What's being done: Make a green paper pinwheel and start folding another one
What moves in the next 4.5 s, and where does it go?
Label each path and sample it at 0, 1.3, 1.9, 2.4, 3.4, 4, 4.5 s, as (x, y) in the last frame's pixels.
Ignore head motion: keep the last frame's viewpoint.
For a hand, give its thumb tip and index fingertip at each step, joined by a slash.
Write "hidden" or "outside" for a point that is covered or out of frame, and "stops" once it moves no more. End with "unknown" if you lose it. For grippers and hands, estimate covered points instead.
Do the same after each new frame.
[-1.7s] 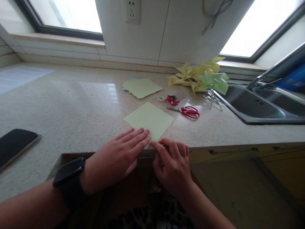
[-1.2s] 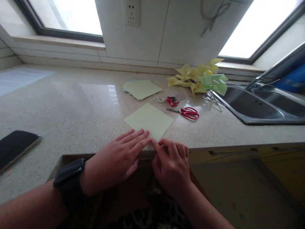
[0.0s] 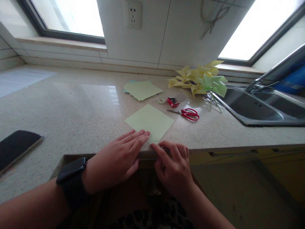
right hand: (159, 156)/(152, 145) (157, 156)/(153, 145) (158, 155)/(152, 143) (157, 153)/(151, 139) (153, 154)/(151, 133) (149, 154)/(153, 131) (153, 153)/(152, 139)

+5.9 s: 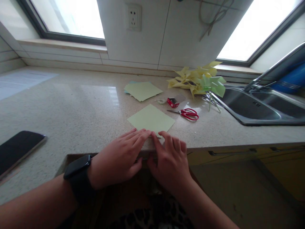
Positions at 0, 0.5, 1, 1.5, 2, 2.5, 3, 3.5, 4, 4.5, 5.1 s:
right hand: (152, 153)/(153, 134) (153, 153)/(152, 135) (157, 156)/(152, 145) (156, 156)/(154, 139) (158, 158)/(153, 148) (159, 157)/(152, 145) (158, 156)/(151, 141) (159, 157)/(154, 145) (159, 157)/(154, 148) (159, 156)/(153, 142) (156, 153)/(153, 136)

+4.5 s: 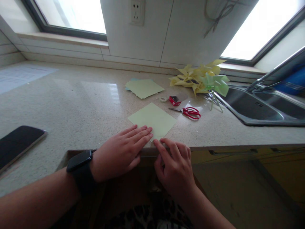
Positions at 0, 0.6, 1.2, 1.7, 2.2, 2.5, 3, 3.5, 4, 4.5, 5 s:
left hand: (139, 154)/(154, 137) (140, 154)/(154, 134) (138, 154)/(152, 135) (138, 154)/(153, 135) (138, 154)/(152, 135) (137, 154)/(153, 136) (140, 154)/(152, 131) (141, 153)/(153, 135) stops
right hand: (160, 154)/(154, 140) (157, 151)/(154, 134) (159, 153)/(154, 142) (159, 154)/(153, 141) (158, 152)/(153, 138) (157, 151)/(153, 135) (153, 151)/(153, 130) (151, 152)/(152, 129) (152, 152)/(153, 128) (154, 153)/(154, 138) (154, 153)/(154, 134)

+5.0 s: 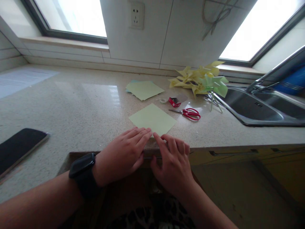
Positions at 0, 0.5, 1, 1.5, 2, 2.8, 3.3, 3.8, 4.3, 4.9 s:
right hand: (155, 154)/(154, 135) (158, 155)/(154, 145) (158, 154)/(153, 141) (158, 152)/(153, 138) (156, 151)/(153, 134) (160, 156)/(154, 145) (159, 154)/(153, 140) (156, 153)/(153, 137) (156, 152)/(152, 133) (150, 153)/(154, 130)

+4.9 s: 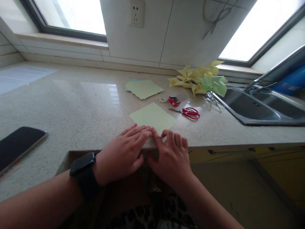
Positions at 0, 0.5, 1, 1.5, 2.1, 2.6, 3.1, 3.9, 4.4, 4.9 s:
light green square paper sheet: (152, 119) (153, 119) (153, 119) (153, 119) (155, 118) (161, 122) (163, 122) (165, 126) stops
left hand: (143, 154)/(155, 135) (143, 155)/(155, 134) (143, 153)/(154, 134) (143, 153)/(154, 129) (145, 153)/(156, 133) (156, 151)/(161, 137) (163, 156)/(164, 140) (171, 165)/(174, 145) (173, 159)/(174, 143) (169, 159)/(172, 142)
right hand: (150, 152)/(154, 129) (147, 152)/(153, 125) (151, 154)/(154, 134) (148, 152)/(154, 130) (152, 152)/(155, 129) (169, 154)/(165, 139) (170, 152)/(164, 138) (180, 155)/(172, 142) (185, 152)/(179, 143) (187, 140)/(180, 129)

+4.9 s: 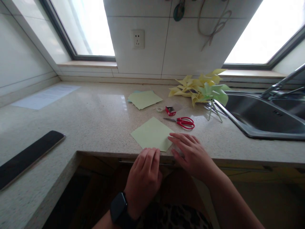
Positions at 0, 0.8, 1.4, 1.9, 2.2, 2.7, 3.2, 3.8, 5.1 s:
left hand: (156, 166)/(160, 150) (156, 165)/(160, 149) (157, 163)/(161, 148) (156, 163)/(161, 148) (156, 162)/(161, 147) (155, 161)/(161, 147) (155, 160)/(160, 147) (156, 158)/(160, 144) (157, 158)/(159, 140)
right hand: (175, 149)/(168, 139) (175, 149)/(169, 140) (174, 150)/(169, 140) (174, 150)/(169, 140) (174, 150)/(169, 140) (173, 153)/(167, 143) (167, 161)/(160, 147) (166, 159)/(160, 144) (165, 158)/(160, 143)

